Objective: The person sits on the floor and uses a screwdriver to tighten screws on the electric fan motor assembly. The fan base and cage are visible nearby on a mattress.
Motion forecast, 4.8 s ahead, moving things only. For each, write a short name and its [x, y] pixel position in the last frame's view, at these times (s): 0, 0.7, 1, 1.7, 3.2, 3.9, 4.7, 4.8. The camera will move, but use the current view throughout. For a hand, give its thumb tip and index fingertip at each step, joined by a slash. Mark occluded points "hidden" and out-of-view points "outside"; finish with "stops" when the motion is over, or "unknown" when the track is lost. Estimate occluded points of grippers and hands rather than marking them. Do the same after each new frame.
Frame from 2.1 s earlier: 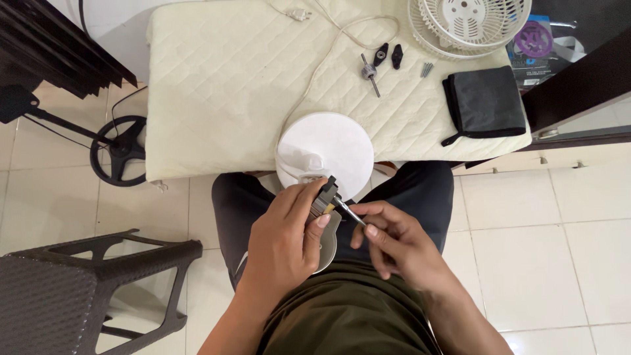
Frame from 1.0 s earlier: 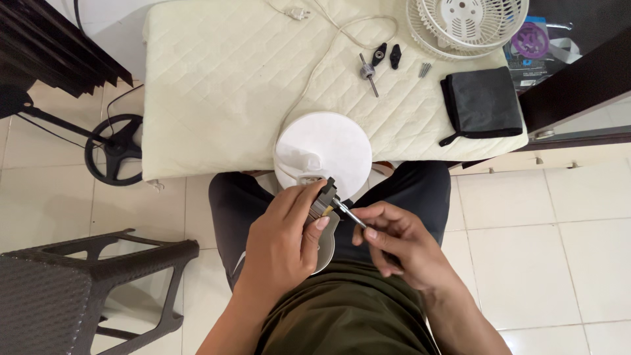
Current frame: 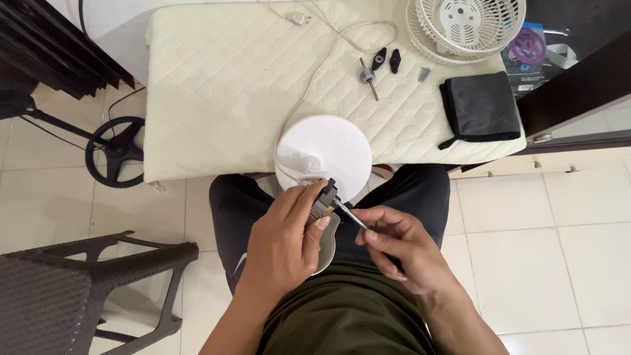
fan motor assembly with white housing: [322, 207] [322, 207] [323, 209] [324, 209] [328, 206] [324, 204] [313, 163] [313, 164]
black-handled screwdriver: [367, 230] [366, 231] [368, 231] [368, 229] [367, 228] [367, 229] [375, 198] [371, 196]
left hand: [324, 215]/[321, 181] [326, 215]/[322, 181] [327, 216]/[323, 182] [329, 217]/[324, 183] [336, 214]/[328, 180] [331, 209]/[323, 178] [323, 144]/[318, 135] [324, 146]/[319, 134]
right hand: [369, 233]/[356, 217] [357, 239]/[355, 212] [367, 234]/[353, 214] [365, 237]/[358, 214] [362, 237]/[360, 211] [363, 238]/[359, 210] [371, 208]/[370, 181] [368, 205]/[366, 180]

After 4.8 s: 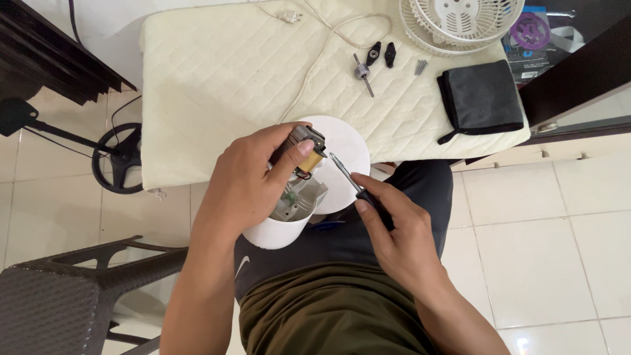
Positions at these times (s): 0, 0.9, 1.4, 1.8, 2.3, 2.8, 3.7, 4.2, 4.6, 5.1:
fan motor assembly with white housing: [301, 161] [303, 170] [307, 180] stops
black-handled screwdriver: [362, 191] [354, 190] [356, 204] [356, 209] stops
left hand: [310, 143]/[306, 130] [315, 158]/[308, 142] [318, 176]/[314, 154] [321, 179]/[317, 155] [320, 178]/[318, 156] [319, 180]/[317, 156] [319, 177]/[317, 155] [319, 182]/[317, 158] stops
right hand: [359, 201]/[357, 175] [353, 201]/[349, 175] [360, 211]/[348, 193] [350, 220]/[349, 192] [348, 217]/[346, 188] [352, 214]/[346, 190] [351, 224]/[348, 192] [349, 221]/[347, 193] [360, 217]/[349, 197] [365, 208]/[348, 195]

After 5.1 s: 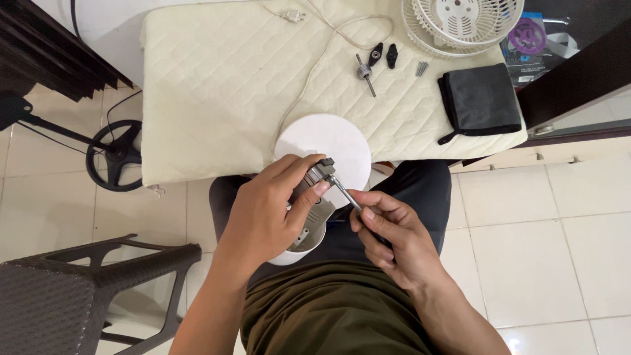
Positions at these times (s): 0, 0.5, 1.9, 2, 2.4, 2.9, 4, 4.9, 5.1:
fan motor assembly with white housing: [313, 184] [300, 153] [309, 176] [310, 176] [311, 179] [312, 186] [315, 185] [297, 145] [299, 147]
black-handled screwdriver: [361, 211] [379, 200] [361, 204] [361, 204] [360, 206] [361, 212] [363, 214] [384, 205] [382, 206]
left hand: [324, 183]/[322, 159] [315, 136]/[307, 132] [322, 173]/[320, 150] [323, 173]/[321, 150] [323, 178]/[321, 154] [325, 187]/[322, 161] [327, 186]/[324, 161] [309, 124]/[298, 131] [312, 125]/[299, 131]
right hand: [368, 209]/[351, 196] [379, 215]/[372, 179] [358, 215]/[357, 188] [358, 215]/[356, 188] [358, 217]/[357, 191] [368, 214]/[351, 196] [359, 222]/[351, 196] [379, 218]/[372, 187] [375, 220]/[369, 187]

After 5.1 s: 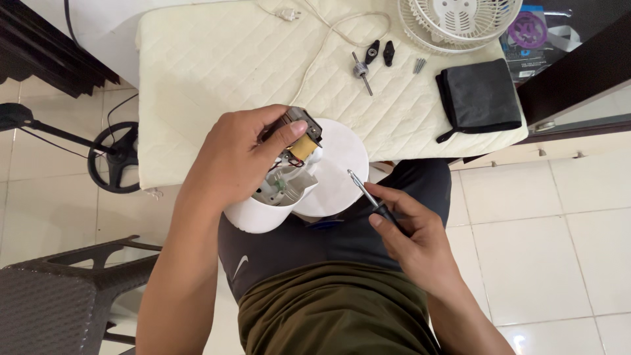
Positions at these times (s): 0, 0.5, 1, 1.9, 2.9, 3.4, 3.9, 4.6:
fan motor assembly with white housing: [293, 148] [294, 154] [299, 179] [307, 193] [305, 194] stops
black-handled screwdriver: [379, 206] [375, 207] [369, 209] [360, 219] stops
left hand: [305, 126]/[293, 132] [307, 135]/[300, 132] [309, 169]/[306, 149] [316, 191]/[311, 166] [318, 195]/[309, 170] [322, 199]/[314, 172] stops
right hand: [372, 220]/[366, 187] [369, 221]/[364, 190] [367, 224]/[364, 193] [357, 229]/[352, 199] [356, 233]/[349, 200] [368, 222]/[345, 202] [355, 231]/[348, 202] [353, 227]/[345, 197]

